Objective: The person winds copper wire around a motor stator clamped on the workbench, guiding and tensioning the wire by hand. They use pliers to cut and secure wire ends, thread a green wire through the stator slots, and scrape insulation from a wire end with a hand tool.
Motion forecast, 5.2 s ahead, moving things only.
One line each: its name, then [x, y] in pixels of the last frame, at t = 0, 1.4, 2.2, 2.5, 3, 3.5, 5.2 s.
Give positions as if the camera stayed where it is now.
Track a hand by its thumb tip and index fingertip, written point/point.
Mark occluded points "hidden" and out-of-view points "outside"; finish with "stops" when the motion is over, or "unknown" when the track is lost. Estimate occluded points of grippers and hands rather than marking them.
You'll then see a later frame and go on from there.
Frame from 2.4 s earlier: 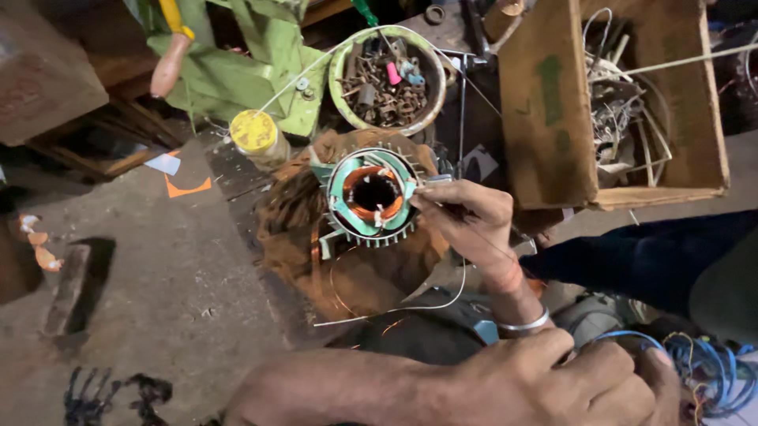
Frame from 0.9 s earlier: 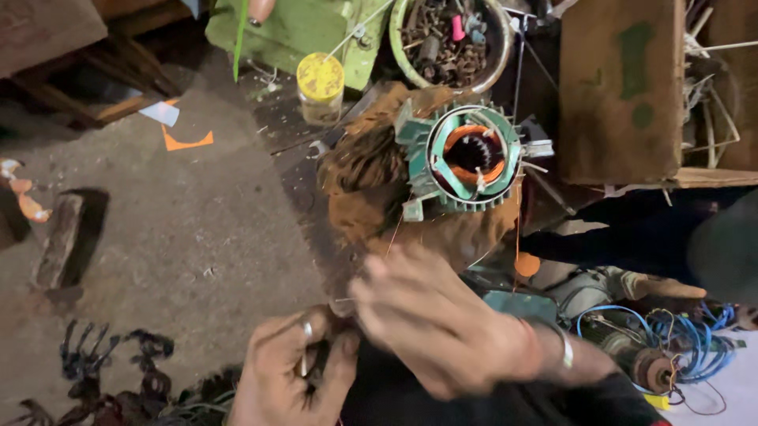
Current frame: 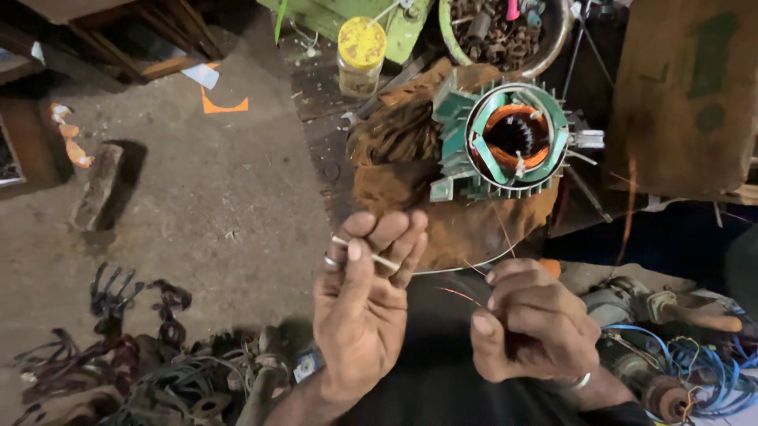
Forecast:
short white insulation sleeve: [365, 253] [369, 257] [377, 272] [343, 279] [376, 280] [378, 268] [463, 144]
left hand: [356, 255]/[368, 224] [365, 252]/[366, 233] [399, 276]/[390, 233] [358, 276]/[346, 228] [388, 285]/[380, 231] [403, 271]/[389, 222] unknown
right hand: [479, 305]/[504, 309] [461, 306]/[491, 315] [429, 289]/[426, 276] [412, 310]/[418, 293] [418, 290]/[419, 282] [418, 282]/[427, 260] [442, 193]/[455, 175]

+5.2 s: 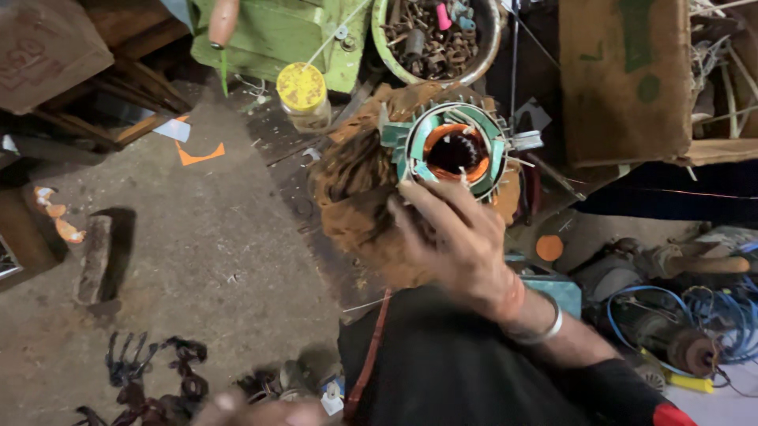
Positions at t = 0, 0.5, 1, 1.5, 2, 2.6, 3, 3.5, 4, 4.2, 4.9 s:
metal cutting pliers: hidden hidden [491, 140] [500, 139] [552, 130] [573, 231] [585, 286] [581, 389] [560, 374] [530, 368] [507, 352]
right hand: [404, 216]/[410, 200] [513, 318]/[513, 310] [518, 230]/[517, 219] [504, 174]/[511, 152] [563, 140]/[555, 136] [543, 211]/[538, 219] [566, 252]/[561, 260] [572, 353]/[565, 354] [550, 345]/[543, 338] [530, 333]/[521, 329] [484, 304]/[470, 298]

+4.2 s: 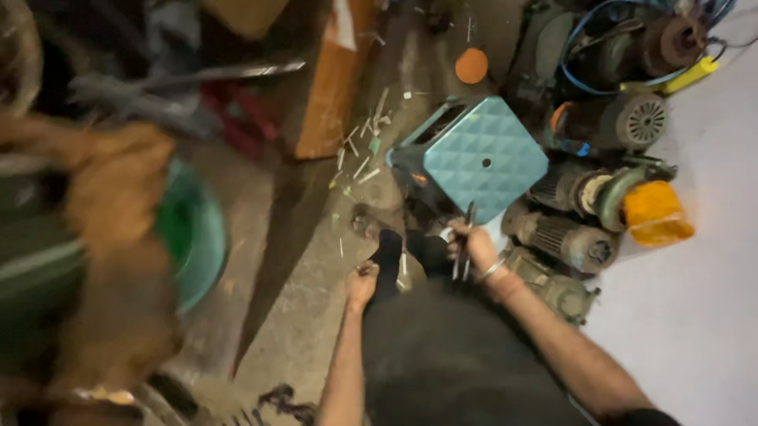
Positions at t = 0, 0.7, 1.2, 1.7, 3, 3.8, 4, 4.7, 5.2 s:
long white insulation sleeving: hidden hidden hidden [380, 293] outside outside outside outside outside
metal cutting pliers: [464, 243] [453, 232] [446, 227] [418, 230] [137, 77] [340, 100] [316, 136] [279, 151] [294, 149]
left hand: [383, 248]/[378, 247] [359, 128]/[352, 134] [416, 233]/[416, 230] [366, 283]/[358, 275] [226, 243]/[234, 244] [230, 173]/[213, 171] [211, 172]/[191, 171] [219, 175]/[188, 172] [213, 184]/[184, 162]
right hand: [444, 209]/[435, 211] [427, 192]/[412, 197] [427, 213]/[422, 210] [409, 249]/[399, 240] [20, 36]/[37, 86] [385, 136]/[366, 139] [373, 148]/[321, 151] [345, 155]/[298, 170] [348, 144]/[337, 171]

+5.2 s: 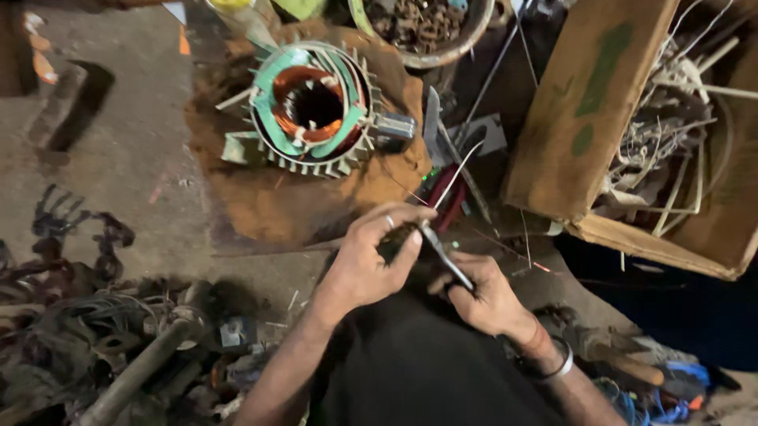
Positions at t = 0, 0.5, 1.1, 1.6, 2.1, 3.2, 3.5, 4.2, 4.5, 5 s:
long white insulation sleeving: [454, 180] [431, 184] [446, 212] [435, 214] [434, 216] [428, 228] [434, 208] [442, 196] [440, 201] [445, 212]
metal cutting pliers: [443, 254] [441, 280] [429, 246] [457, 221] [453, 234] [467, 268] [471, 277] [412, 253] [408, 249] [407, 246]
left hand: [419, 236]/[428, 213] [409, 282]/[424, 261] [389, 289]/[403, 270] [386, 254]/[383, 238] [386, 260]/[385, 245] [357, 238]/[364, 236] [377, 217]/[388, 211] [374, 213]/[385, 203] [370, 214]/[381, 203] [369, 217]/[378, 218]
right hand: [461, 292]/[438, 290] [469, 299]/[451, 310] [412, 264]/[408, 250] [416, 254]/[411, 246] [412, 268]/[410, 259] [418, 268]/[420, 250] [460, 302]/[452, 274] [426, 304]/[400, 247] [417, 296]/[389, 243] [415, 294]/[399, 293]

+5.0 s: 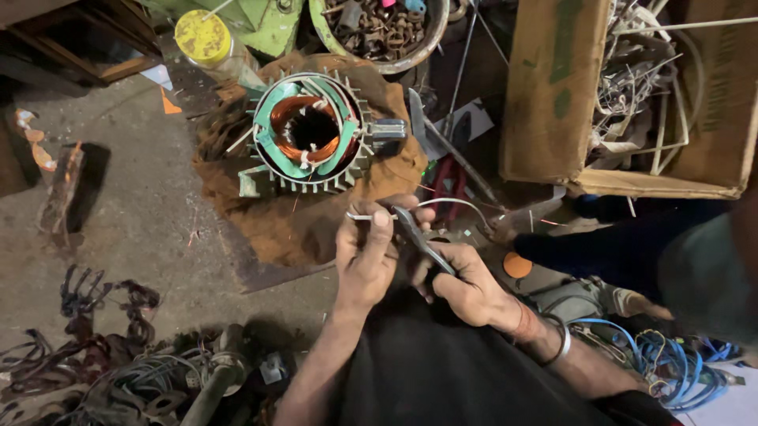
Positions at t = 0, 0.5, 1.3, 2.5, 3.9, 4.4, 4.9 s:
long white insulation sleeving: [450, 200] [466, 160] [464, 61] stops
metal cutting pliers: [422, 240] [490, 202] [442, 180] hidden hidden hidden hidden
short white insulation sleeve: [367, 218] [395, 229] [430, 243] [414, 235] [487, 258] [477, 284] [443, 253]
left hand: [381, 220]/[390, 220] [482, 265]/[486, 257] [446, 233]/[443, 226] [275, 258]/[278, 263] [393, 377]/[385, 355] [387, 351]/[380, 329] [361, 350]/[360, 331]
right hand: [441, 283]/[425, 286] [477, 238]/[477, 208] [428, 196]/[434, 162] [409, 245]/[417, 229] [486, 283]/[545, 218] [487, 304]/[507, 226] [465, 266]/[460, 196]

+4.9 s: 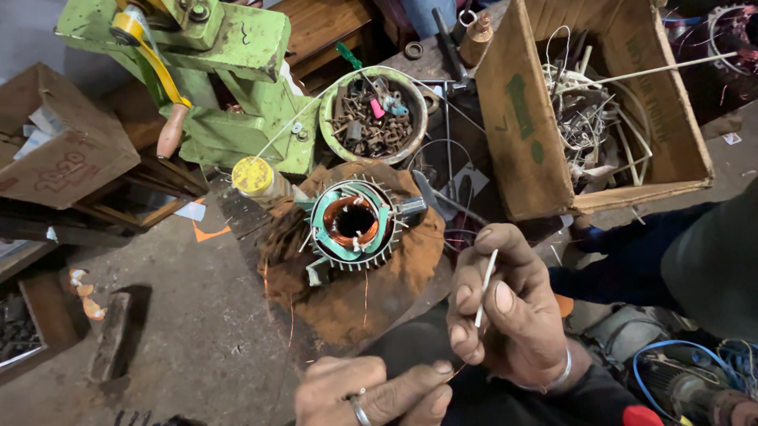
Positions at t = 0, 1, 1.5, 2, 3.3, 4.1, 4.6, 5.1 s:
short white insulation sleeve: [486, 288] [481, 289] [485, 293] [484, 293] [463, 295] [436, 296] [376, 295] hidden
left hand: [442, 391]/[438, 369] [430, 389]/[427, 363] [429, 386]/[426, 364] [432, 388]/[426, 368] [438, 365]/[407, 317] [431, 341]/[393, 303] unknown
right hand: [506, 293]/[484, 240] [500, 284]/[482, 247] [506, 289]/[486, 253] [504, 287]/[485, 251] [457, 314]/[487, 214] [432, 320]/[455, 211] [385, 299]/[376, 279] [371, 282]/[370, 268]

